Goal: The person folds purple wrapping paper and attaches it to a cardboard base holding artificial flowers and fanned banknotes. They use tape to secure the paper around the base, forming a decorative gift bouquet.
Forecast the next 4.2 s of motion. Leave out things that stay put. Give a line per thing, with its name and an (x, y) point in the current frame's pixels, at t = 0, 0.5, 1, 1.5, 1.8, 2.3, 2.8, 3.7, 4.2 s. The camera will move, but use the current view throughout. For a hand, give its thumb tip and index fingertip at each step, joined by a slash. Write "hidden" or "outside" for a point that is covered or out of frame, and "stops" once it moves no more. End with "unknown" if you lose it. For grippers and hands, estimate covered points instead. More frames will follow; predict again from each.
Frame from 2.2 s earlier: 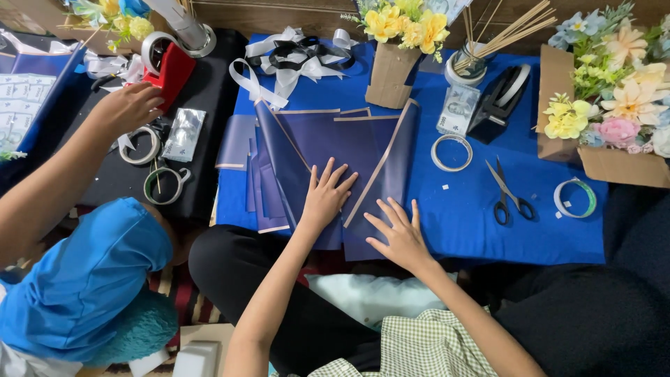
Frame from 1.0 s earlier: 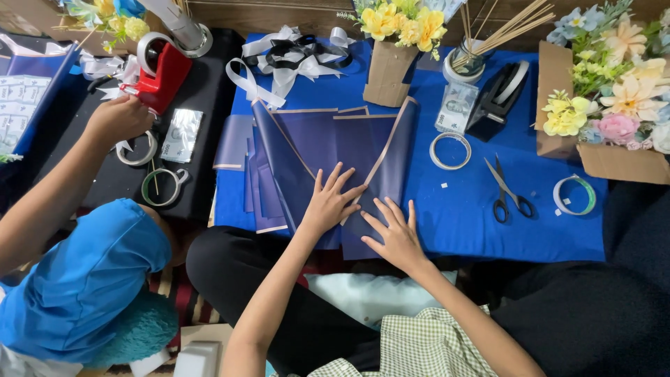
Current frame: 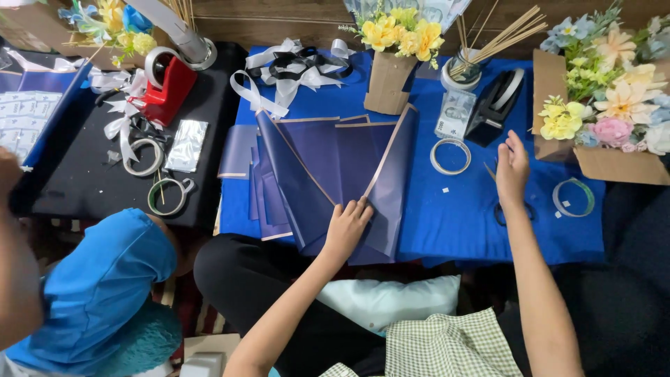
folded purple wrapping paper: (384, 186) (383, 184) (383, 184) (383, 185) (384, 185) (384, 184) (386, 171) stops
piece of clear tape: hidden hidden hidden (488, 129) (490, 135) (444, 157) (357, 199) hidden hidden
left hand: (363, 217)/(367, 211) (362, 217)/(367, 208) (361, 216)/(366, 207) (360, 219)/(366, 208) (361, 219)/(366, 208) (359, 223)/(364, 214) (360, 224)/(365, 214) (360, 227)/(365, 214) (361, 233)/(361, 215)
right hand: (503, 144)/(511, 130) (489, 114)/(495, 116) (493, 110)/(503, 120) (486, 125)/(489, 128) (490, 130)/(491, 133) (442, 157)/(441, 154) (361, 200)/(352, 173) (358, 200)/(348, 171) (363, 203)/(349, 172)

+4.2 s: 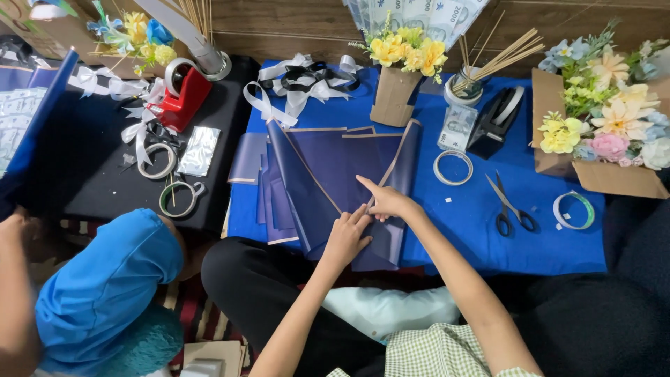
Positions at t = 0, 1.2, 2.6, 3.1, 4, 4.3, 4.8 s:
folded purple wrapping paper: (301, 191) (311, 187) (332, 179) (330, 179) (315, 182) stops
folded purple wrapping paper: (396, 180) (391, 199) (422, 178) stops
banknote bouquet with yellow flowers and cardboard base: (407, 47) (407, 47) (423, 3) (417, 40) (352, 151) stops
left hand: (368, 240)/(368, 223) (314, 204)/(288, 189) (336, 191)/(326, 185) (333, 195)/(318, 182) (337, 206)/(321, 203) (331, 199)/(324, 202) (329, 195)/(323, 196)
right hand: (371, 211)/(357, 181) (402, 209)/(409, 211) (406, 94)/(412, 77) (406, 137)/(411, 115) (369, 203)/(376, 201) (373, 205)/(380, 202) (375, 212)/(391, 202)

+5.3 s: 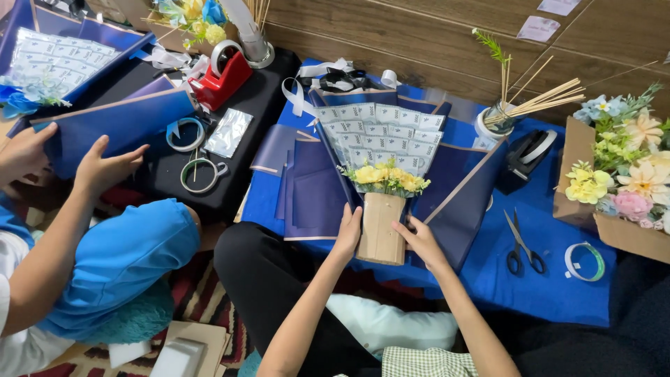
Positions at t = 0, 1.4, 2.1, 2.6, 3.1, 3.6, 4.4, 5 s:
folded purple wrapping paper: (341, 178) (334, 168) stops
right hand: (392, 219)/(405, 217) (372, 233)/(388, 206) (371, 233)/(389, 206) (373, 241)/(390, 214) stops

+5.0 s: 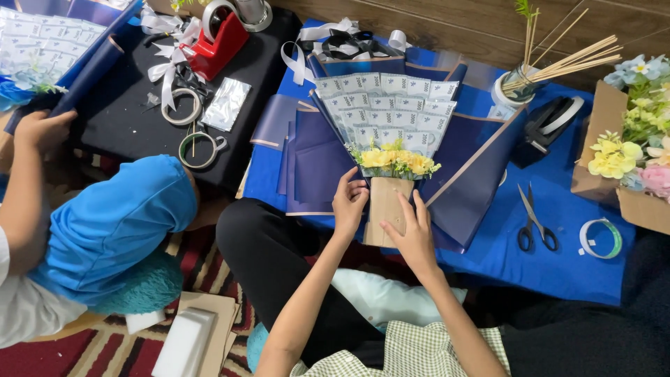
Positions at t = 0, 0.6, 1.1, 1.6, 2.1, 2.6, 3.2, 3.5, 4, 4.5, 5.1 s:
left hand: (365, 191)/(355, 169) (362, 191)/(356, 168) (362, 193)/(356, 168) (364, 192)/(358, 167) (361, 192)/(353, 167) (360, 191)/(351, 167) (360, 191)/(350, 167) (362, 190)/(351, 166) (361, 189)/(352, 165) (352, 187)/(341, 169) (360, 183)/(346, 170)
right hand: (381, 222)/(399, 193) (382, 222)/(399, 195) (384, 224)/(400, 195) (384, 223)/(400, 194) (361, 227)/(394, 186) (375, 220)/(395, 182) (369, 222)/(384, 187) stops

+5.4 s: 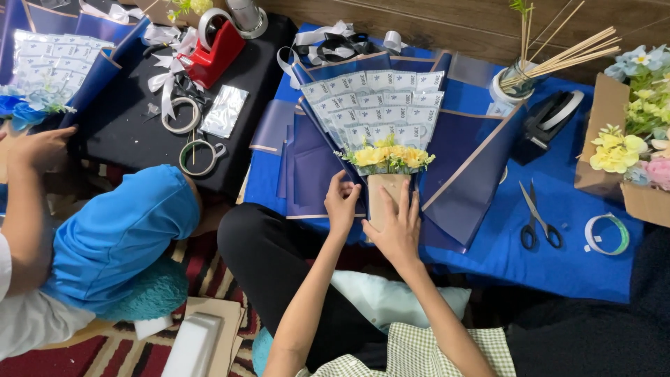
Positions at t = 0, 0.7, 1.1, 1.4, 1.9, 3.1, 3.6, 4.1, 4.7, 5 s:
left hand: (357, 186)/(345, 171) (362, 184)/(349, 168) (365, 184)/(353, 167) (368, 187)/(356, 167) (373, 190)/(357, 168) stops

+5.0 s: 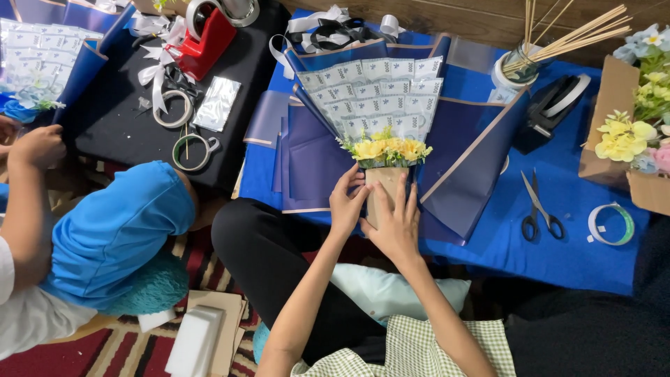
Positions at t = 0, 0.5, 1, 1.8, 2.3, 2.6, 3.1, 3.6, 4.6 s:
piece of clear tape: hidden hidden hidden hidden hidden hidden hidden (535, 137) (466, 166)
right hand: (361, 222)/(376, 183) (360, 220)/(376, 182) (362, 222)/(376, 184) (367, 225)/(378, 187) (512, 140)/(532, 121) (566, 132)/(564, 123) (540, 120)/(542, 123) (529, 135)/(536, 136) (465, 170)/(463, 168)

